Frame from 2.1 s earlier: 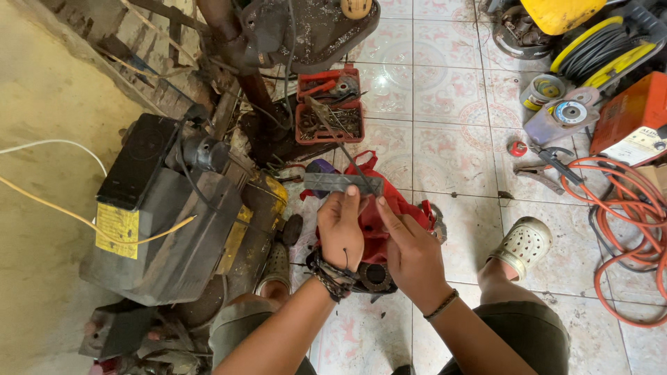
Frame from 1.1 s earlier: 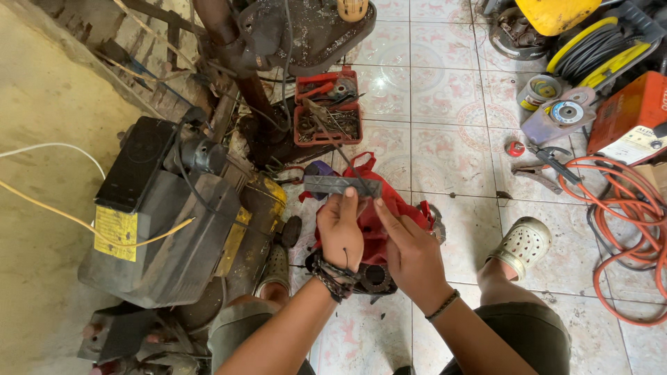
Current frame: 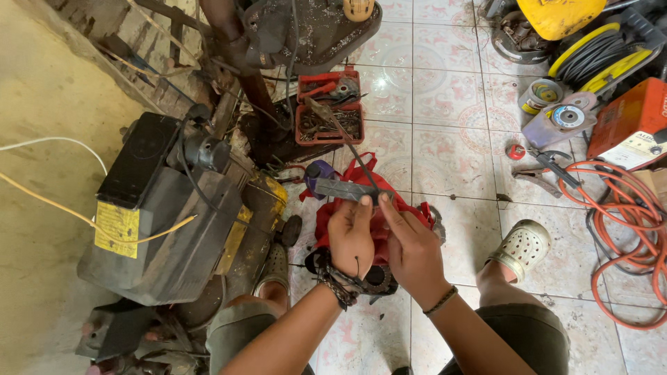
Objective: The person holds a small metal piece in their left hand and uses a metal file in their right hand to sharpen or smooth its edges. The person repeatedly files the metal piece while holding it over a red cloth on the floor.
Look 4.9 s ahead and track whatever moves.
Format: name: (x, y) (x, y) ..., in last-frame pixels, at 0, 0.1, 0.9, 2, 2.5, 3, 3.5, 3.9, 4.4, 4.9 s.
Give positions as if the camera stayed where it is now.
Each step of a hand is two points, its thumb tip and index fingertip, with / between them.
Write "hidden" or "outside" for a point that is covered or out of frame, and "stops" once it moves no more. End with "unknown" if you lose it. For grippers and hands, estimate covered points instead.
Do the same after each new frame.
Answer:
curved gray metal brake shoe: (353, 192) (349, 188) (354, 191) (332, 179) (333, 180) (338, 182) (344, 187) stops
thin dark hacksaw blade (file): (359, 160) (358, 163) (361, 160) (346, 167) (348, 167) (350, 167) stops
left hand: (366, 193)/(377, 213) (363, 192)/(372, 213) (371, 192)/(381, 204) (340, 182)/(355, 200) (340, 185)/(354, 203) (347, 187)/(360, 206) (355, 189)/(369, 206) (348, 187)/(361, 200) (351, 193)/(361, 213) (353, 194)/(365, 205)

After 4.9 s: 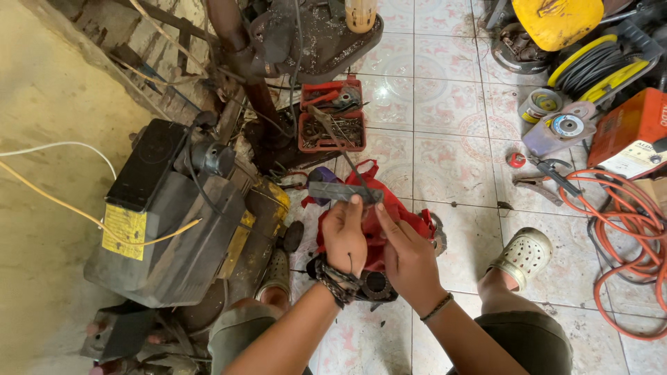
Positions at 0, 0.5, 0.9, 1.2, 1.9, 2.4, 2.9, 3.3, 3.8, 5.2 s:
curved gray metal brake shoe: (345, 193) (351, 198) (344, 195) (340, 191) (355, 201) (323, 176) (386, 197) (377, 197) (351, 185) (350, 192)
thin dark hacksaw blade (file): (355, 171) (355, 169) (351, 171) (350, 173) (360, 169) (395, 172) (430, 159) (429, 156) (362, 173) (357, 174)
left hand: (355, 199)/(368, 210) (363, 200)/(373, 216) (355, 196)/(368, 211) (350, 192)/(363, 202) (368, 205)/(379, 222) (332, 175)/(342, 189) (386, 196)/(388, 206) (376, 196)/(376, 216) (351, 187)/(346, 208) (353, 192)/(345, 217)
right hand: (391, 237)/(378, 209) (392, 234)/(377, 206) (390, 237)/(374, 209) (392, 239)/(375, 210) (395, 233)/(380, 203) (404, 230)/(406, 195) (404, 224)/(438, 192) (411, 221)/(438, 188) (403, 242)/(391, 212) (396, 239)/(381, 209)

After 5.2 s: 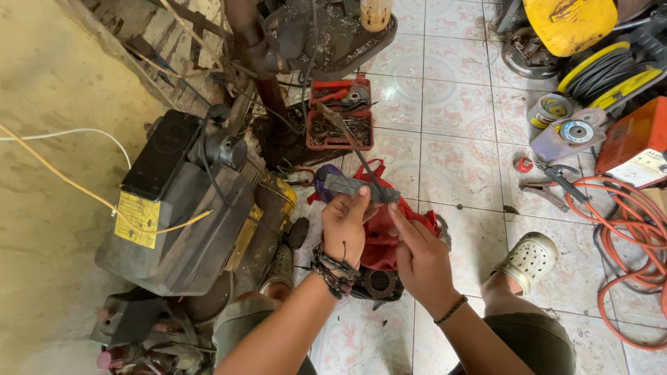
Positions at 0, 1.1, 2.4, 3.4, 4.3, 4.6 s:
curved gray metal brake shoe: (362, 190) (314, 196) (341, 203) (316, 200) (317, 181) (340, 191)
thin dark hacksaw blade (file): (369, 172) (326, 186) (359, 201) (333, 201) (376, 201) (361, 178)
left hand: (364, 190)/(355, 214) (315, 195)/(304, 229) (345, 202)/(334, 230) (319, 200)/(321, 222) (314, 181)/(316, 193) (336, 196)/(338, 202)
right hand: (406, 238)/(393, 207) (371, 250)/(356, 221) (388, 249)/(379, 223) (363, 260)/(350, 225) (398, 290)/(400, 242) (400, 256)/(381, 208)

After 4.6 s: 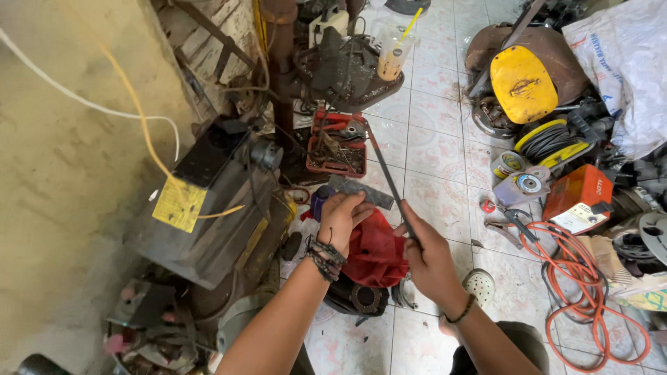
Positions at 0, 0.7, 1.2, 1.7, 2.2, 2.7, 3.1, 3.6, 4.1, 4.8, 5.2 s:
curved gray metal brake shoe: (362, 192) (372, 188) (375, 190) (384, 194) (385, 199) (377, 194) (387, 197) (392, 200) (387, 195) (389, 201) (390, 203)
thin dark hacksaw blade (file): (389, 179) (378, 179) (388, 187) (391, 185) (390, 187) (389, 192) stops
left hand: (360, 195)/(358, 201) (376, 193)/(370, 204) (380, 194)/(378, 195) (389, 198)/(387, 204) (394, 203)/(392, 212) (382, 198)/(375, 211) (392, 202)/(375, 219) (398, 205)/(381, 219) (392, 199)/(380, 215) (394, 207)/(380, 224) (394, 207)/(391, 219)

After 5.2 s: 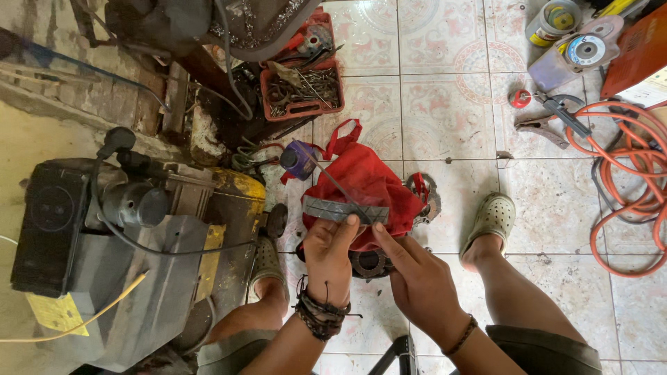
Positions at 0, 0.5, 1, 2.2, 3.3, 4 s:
curved gray metal brake shoe: (346, 211) (346, 209) (337, 206) (336, 205) (339, 201) (325, 204)
thin dark hacksaw blade (file): (349, 199) (352, 200) (348, 201) (348, 201) (367, 200) (375, 174)
left hand: (353, 218)/(352, 236) (352, 216)/(351, 236) (342, 212)/(342, 225) (342, 211)/(339, 225) (338, 206)/(329, 231) (341, 220)/(346, 206)
right hand: (402, 266)/(378, 227) (404, 267)/(381, 227) (401, 264)/(378, 229) (400, 264)/(380, 228) (413, 273)/(395, 233) (414, 267)/(407, 235)

